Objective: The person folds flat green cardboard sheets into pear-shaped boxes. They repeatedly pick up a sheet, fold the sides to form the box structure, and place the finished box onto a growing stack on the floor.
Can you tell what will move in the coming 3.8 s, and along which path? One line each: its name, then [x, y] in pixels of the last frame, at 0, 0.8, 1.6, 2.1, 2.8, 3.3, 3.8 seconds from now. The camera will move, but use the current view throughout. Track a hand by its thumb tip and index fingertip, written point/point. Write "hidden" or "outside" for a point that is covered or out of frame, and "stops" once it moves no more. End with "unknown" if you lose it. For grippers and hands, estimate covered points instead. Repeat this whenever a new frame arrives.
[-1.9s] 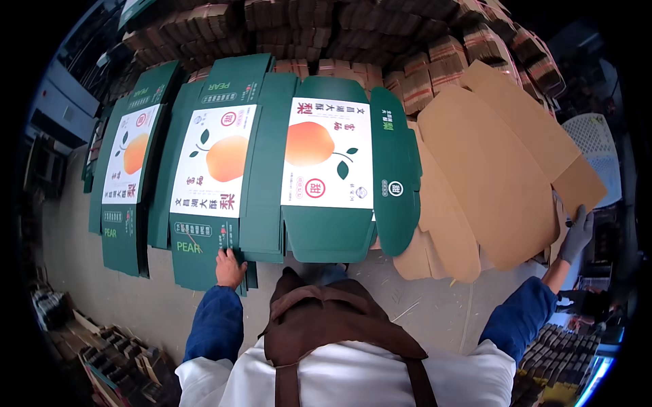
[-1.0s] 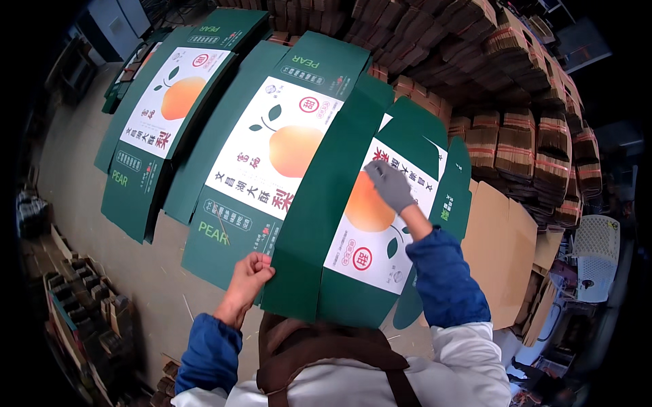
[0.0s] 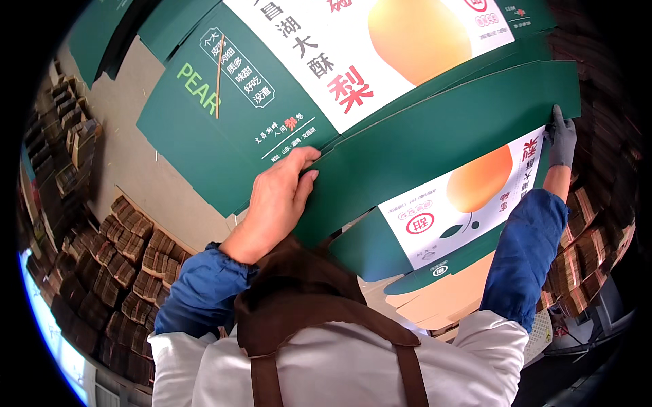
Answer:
green pear-print carton sheet with rounded flap and brown back: [469, 193] [481, 188] [482, 188] [482, 189] [476, 182] [468, 173] [467, 175]
left hand: [312, 177]/[315, 160] [320, 177]/[344, 149] [320, 178]/[344, 149] [322, 177]/[345, 149] [318, 177]/[339, 150] [319, 176]/[335, 153] [317, 176]/[333, 153]
right hand: [556, 106]/[553, 110] [547, 86]/[544, 89] [549, 88]/[544, 88] [552, 89]/[550, 89] [552, 92]/[554, 91] [542, 92]/[549, 93] [538, 89]/[546, 92]

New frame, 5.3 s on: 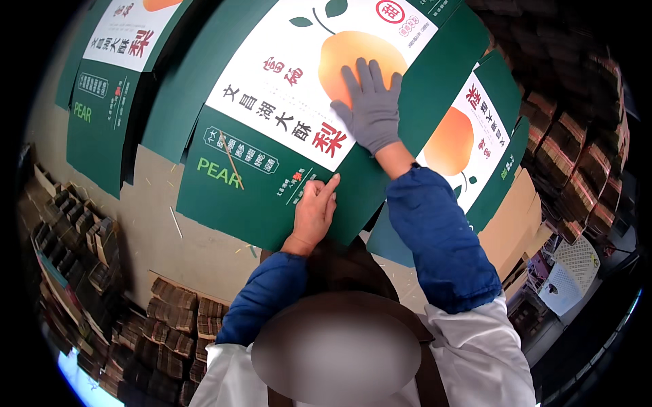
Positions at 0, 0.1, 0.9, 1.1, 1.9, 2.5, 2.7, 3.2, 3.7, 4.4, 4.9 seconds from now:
green pear-print carton sheet with rounded flap and brown back: [506, 226] [506, 226] [506, 226] [506, 226] [506, 226] [506, 226] [482, 232] [476, 231] [519, 266] [485, 277] [481, 200]
green carton sheet with PEAR lettering: [138, 15] [138, 15] outside outside [366, 91] [341, 37] [341, 35] [339, 47] stops
left hand: [332, 197]/[338, 177] [335, 199]/[341, 179] [128, 162]/[125, 178] [127, 164]/[125, 182] [240, 224]/[241, 216] [187, 196]/[190, 191] [216, 182]/[193, 172] [252, 156]/[240, 135] [292, 168]/[272, 143] [388, 203]/[378, 204] [373, 258]/[373, 251]
right hand: [337, 101]/[348, 68] [330, 116]/[341, 83] [270, 75]/[291, 63] [173, 31]/[194, 43] [389, 172]/[388, 176] [456, 230]/[463, 230] [453, 277]/[453, 286] [458, 295]/[454, 299] [537, 341]/[537, 338] [377, 282]/[388, 262] [521, 97]/[513, 99]

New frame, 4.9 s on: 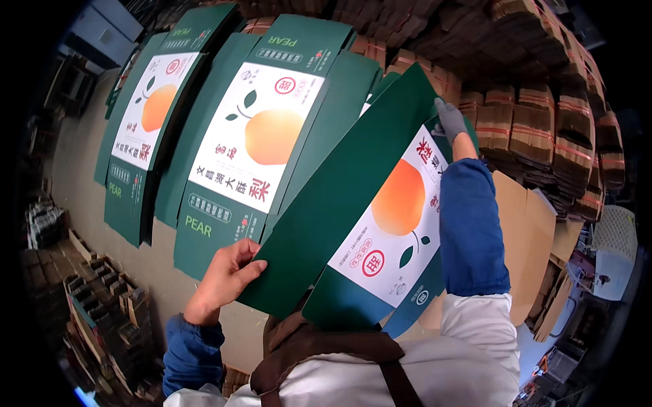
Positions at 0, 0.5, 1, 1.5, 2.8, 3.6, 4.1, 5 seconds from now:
green pear-print carton sheet with rounded flap and brown back: [397, 209] [326, 202] [359, 183] [372, 179] [361, 166] [368, 168] [357, 161] [365, 160]
left hand: [264, 262]/[265, 258] [272, 265]/[271, 260] [279, 242]/[273, 221] [283, 241]/[277, 218] [283, 245]/[279, 220] [282, 247]/[277, 222] [284, 244]/[278, 220] [289, 239]/[283, 217]
right hand: [436, 98]/[436, 107] [411, 97]/[417, 100] [402, 64]/[402, 59] [407, 68]/[398, 60] [384, 74]/[391, 66] [381, 76]/[391, 68] [334, 101]/[335, 74] [276, 143]/[273, 118]

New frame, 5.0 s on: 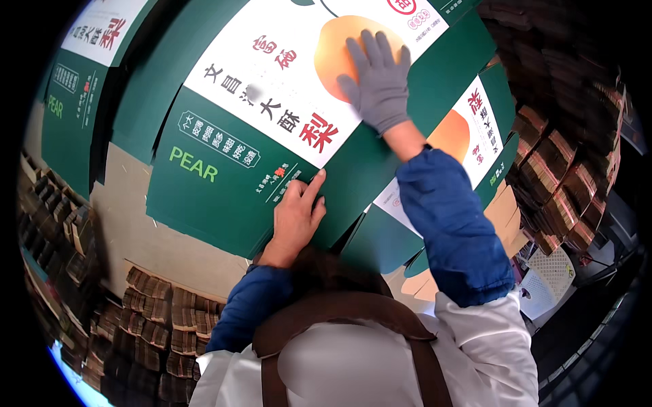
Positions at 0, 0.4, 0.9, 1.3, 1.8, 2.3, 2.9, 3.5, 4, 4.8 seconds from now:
green pear-print carton sheet with rounded flap and brown back: [504, 219] [504, 219] [504, 219] [504, 219] [504, 219] [504, 219] [504, 219] [470, 255] [470, 266] [521, 235]
green carton sheet with PEAR lettering: [107, 15] [107, 15] outside outside [225, 8] [323, 53] [289, 3] [341, 42] stops
left hand: [322, 201]/[324, 173] [326, 190]/[316, 170] [84, 159]/[79, 177] [90, 146]/[90, 156] [160, 226]/[160, 224] [219, 226]/[219, 230] [181, 184]/[169, 176] [303, 179]/[308, 157] [314, 193]/[322, 171] [506, 248]/[475, 240]
right hand: [345, 68]/[358, 32] [311, 108]/[323, 75] [298, 138]/[310, 102] [214, 41]/[244, 33] [271, 99]/[278, 106] [353, 133]/[357, 135] [428, 281]/[429, 285] [440, 287]/[441, 290] [455, 304]/[452, 305] [490, 321]/[496, 323]

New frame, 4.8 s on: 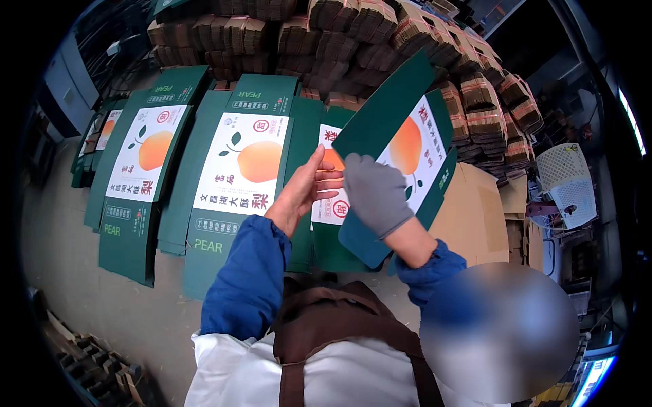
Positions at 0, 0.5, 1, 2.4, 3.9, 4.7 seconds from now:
green pear-print carton sheet with rounded flap and brown back: [407, 153] [364, 173] [354, 185] [348, 177] [331, 171] [355, 184]
left hand: [322, 151]/[331, 171] [292, 206]/[290, 204] [291, 231]/[288, 232] [279, 237]/[272, 223] [279, 239]/[273, 226] unknown
right hand: [354, 176]/[360, 173] [343, 128]/[345, 134] [347, 115]/[352, 122] [325, 101]/[329, 105] [317, 108]/[320, 109] [317, 109]/[321, 110]

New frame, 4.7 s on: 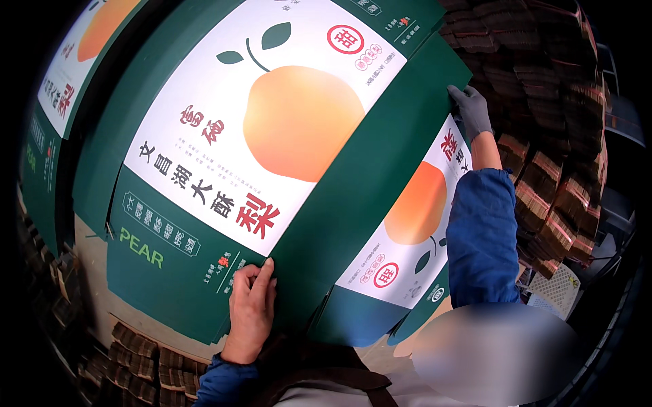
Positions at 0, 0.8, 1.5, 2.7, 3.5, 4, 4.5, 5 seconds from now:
green pear-print carton sheet with rounded flap and brown back: [414, 212] [415, 201] [406, 223] [418, 201] stops
green carton sheet with PEAR lettering: [79, 46] [79, 46] [79, 46] [86, 37] [73, 120] [168, 93] [96, 53] [316, 152]
green carton sheet with PEAR lettering: hidden hidden hidden hidden [63, 170] [56, 193] [52, 217] [136, 26]
right hand: [450, 86]/[450, 88] [299, 150]/[303, 99] [340, 73]/[357, 41] [260, 201]/[269, 163] [201, 179]/[215, 188] [260, 170]/[263, 176] [137, 120]/[149, 127] [370, 229]/[365, 232]

